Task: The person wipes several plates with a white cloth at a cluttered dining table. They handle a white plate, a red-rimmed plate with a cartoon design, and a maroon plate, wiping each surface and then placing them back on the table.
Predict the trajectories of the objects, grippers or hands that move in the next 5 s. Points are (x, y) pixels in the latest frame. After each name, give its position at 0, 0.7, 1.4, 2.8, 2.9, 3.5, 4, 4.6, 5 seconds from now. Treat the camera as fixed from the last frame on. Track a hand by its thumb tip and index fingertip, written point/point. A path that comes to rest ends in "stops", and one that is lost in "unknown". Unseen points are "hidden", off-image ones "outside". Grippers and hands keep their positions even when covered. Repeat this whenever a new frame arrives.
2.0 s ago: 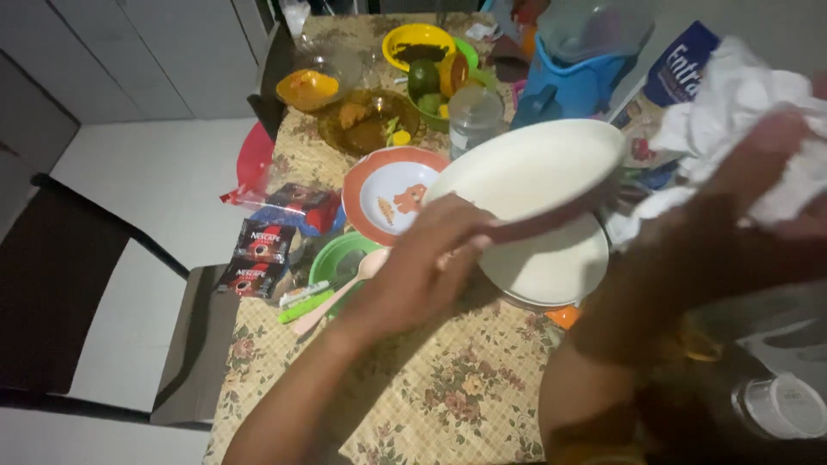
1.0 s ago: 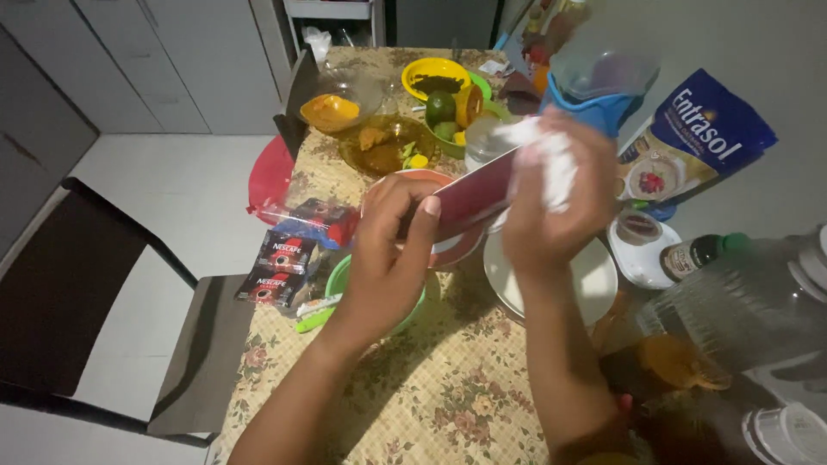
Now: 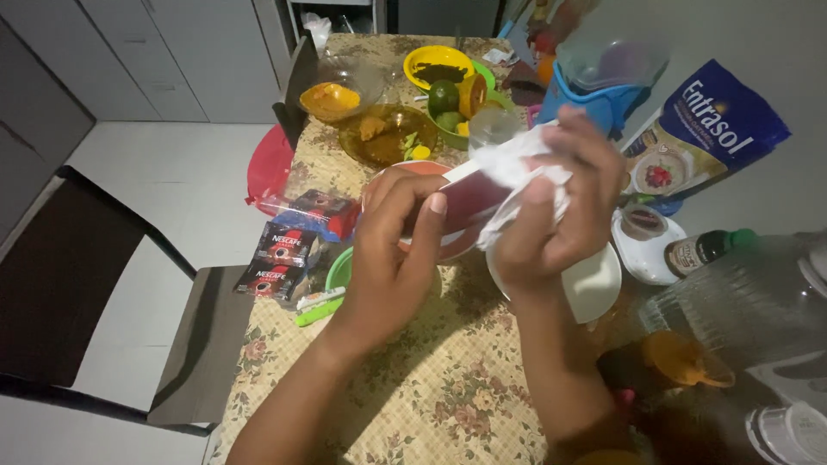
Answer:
maroon plate with white inside: (481, 191) (489, 168) (505, 169) (508, 201) (466, 234) (508, 170) (492, 197) (476, 176) (487, 212)
white cloth: (523, 174) (498, 194) (588, 138) (579, 166) (503, 209) (631, 127) (583, 156) (600, 129) (567, 173)
left hand: (441, 204)/(452, 197) (432, 206)/(444, 194) (442, 208)/(453, 197) (449, 204)/(447, 223) (464, 213)/(457, 225) (388, 188)/(407, 213) (418, 178)/(416, 217) (350, 162)/(379, 208) (413, 183)/(412, 232)
right hand: (538, 183)/(522, 165) (513, 196)/(494, 184) (591, 147)/(591, 106) (568, 152)/(564, 149) (492, 183)/(503, 172) (636, 107)/(641, 119) (572, 145)/(586, 137) (605, 127)/(608, 124) (561, 166)/(559, 160)

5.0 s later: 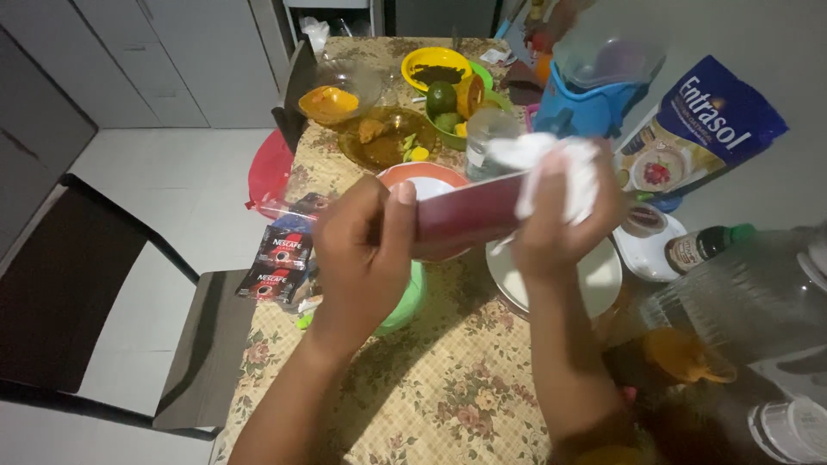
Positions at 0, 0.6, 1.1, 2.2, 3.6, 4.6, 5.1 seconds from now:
maroon plate with white inside: (478, 211) (468, 189) (442, 230) (437, 227) (459, 211) (443, 194) (463, 176)
white cloth: (558, 171) (610, 136) (472, 213) (467, 213) (512, 195) (473, 184) (517, 143)
left hand: (403, 183)/(404, 232) (321, 176)/(359, 219) (412, 192)/(423, 226) (415, 189)/(414, 233) (365, 177)/(388, 230) (400, 180)/(409, 213) (363, 162)/(419, 171)
right hand: (552, 164)/(550, 157) (611, 148)/(617, 127) (465, 195)/(476, 183) (454, 192)/(468, 181) (501, 193)/(523, 164) (459, 180)/(486, 141) (506, 144)/(520, 101)

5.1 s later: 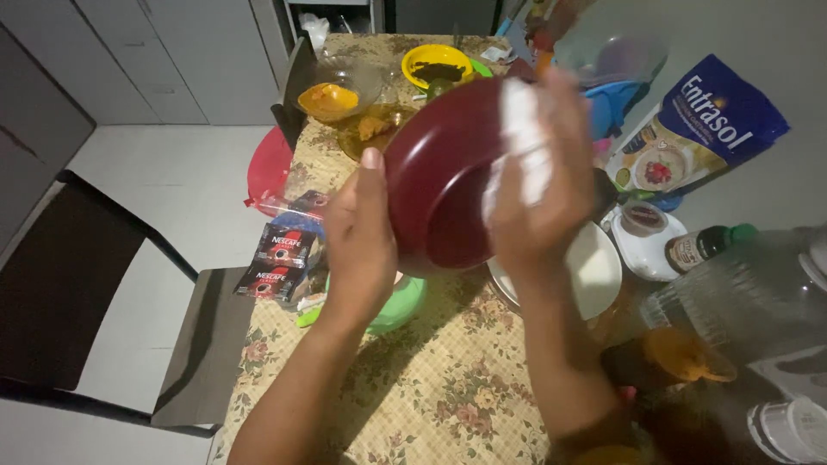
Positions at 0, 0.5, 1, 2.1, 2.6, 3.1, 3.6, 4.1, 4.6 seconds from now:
maroon plate with white inside: (468, 174) (465, 168) (412, 139) (479, 178) (455, 177) (473, 178) (418, 127) (430, 144) (438, 147)
white cloth: (522, 142) (531, 142) (450, 170) (464, 194) (483, 171) (547, 150) (394, 188) (481, 166) (485, 170)
left hand: (367, 160)/(423, 169) (350, 147)/(407, 154) (268, 143)/(316, 119) (383, 162)/(416, 208) (381, 165)/(420, 197) (372, 157)/(431, 169) (272, 138)/(326, 122) (288, 142)/(340, 112) (306, 146)/(354, 120)
right hand: (511, 143)/(526, 99) (522, 137)/(535, 101) (446, 173)/(433, 162) (442, 185)/(453, 185) (465, 175)/(473, 167) (537, 136)/(542, 107) (375, 216)/(368, 213) (479, 158)/(461, 153) (480, 172)/(456, 154)

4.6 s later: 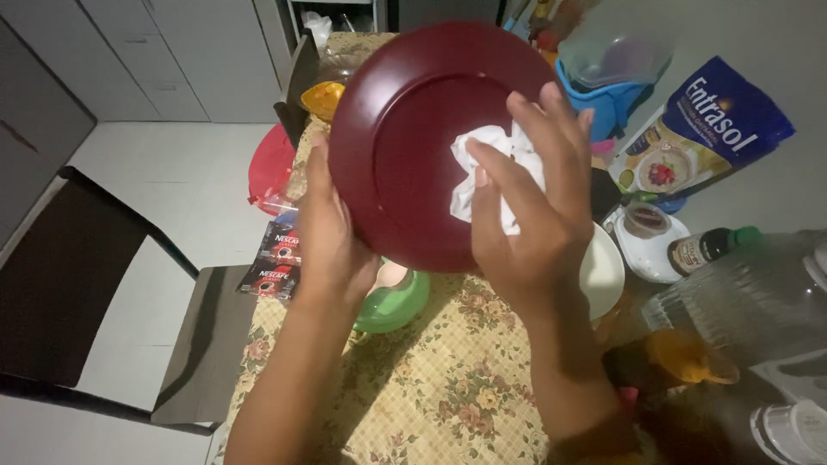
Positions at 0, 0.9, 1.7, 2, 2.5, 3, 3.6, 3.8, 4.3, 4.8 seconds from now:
maroon plate with white inside: (446, 146) (448, 137) (426, 138) (428, 123) (409, 130) (416, 139) (414, 136) (417, 136) (434, 151) (475, 180)
white cloth: (494, 171) (408, 208) (470, 158) (397, 202) (464, 156) (497, 167) (532, 263) (530, 264) (560, 155) (469, 180)
left hand: (312, 143)/(362, 118) (313, 138)/(358, 124) (290, 137)/(346, 116) (296, 135)/(354, 123) (266, 133)/(316, 110) (273, 140)/(331, 121) (282, 128)/(341, 107) (284, 131)/(344, 107) (321, 137)/(377, 134) (392, 159)/(413, 208)
right hand: (488, 172)/(465, 153) (404, 217)/(386, 192) (477, 158)/(489, 96) (398, 203)/(403, 147) (481, 155)/(477, 104) (517, 153)/(504, 129) (526, 261)/(523, 234) (520, 267)/(517, 249) (572, 158)/(565, 137) (459, 182)/(434, 192)

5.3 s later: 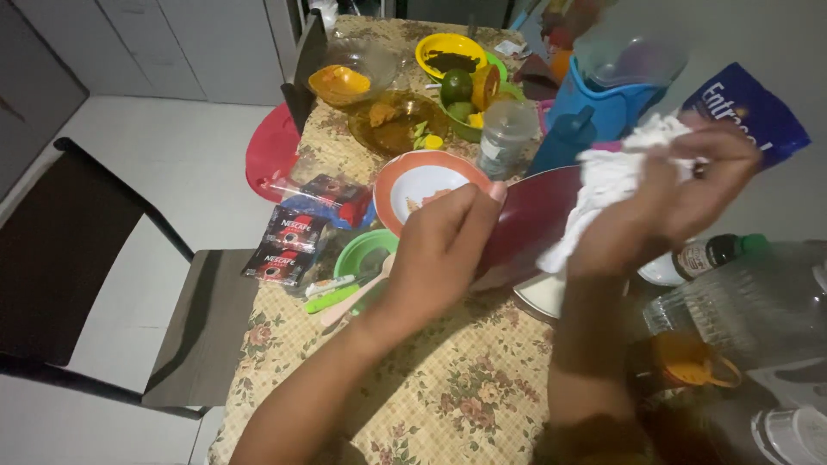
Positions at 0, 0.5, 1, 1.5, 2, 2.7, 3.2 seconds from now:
maroon plate with white inside: (536, 226) (505, 175) (501, 157) (517, 154) (487, 198) (486, 163) (484, 170)
white cloth: (614, 181) (468, 168) (437, 193) (455, 190) (534, 175) (580, 151) (551, 174)
left hand: (494, 195)/(473, 242) (406, 149)/(435, 190) (397, 147)/(425, 192) (435, 197)/(450, 158) (448, 175)/(461, 221) (372, 134)/(431, 192) (390, 149)/(440, 170)
right hand: (650, 159)/(673, 148) (448, 181)/(467, 139) (414, 198)/(436, 172) (436, 183)/(444, 166) (524, 146)/(528, 134) (593, 122)/(581, 91) (562, 152)/(559, 135)

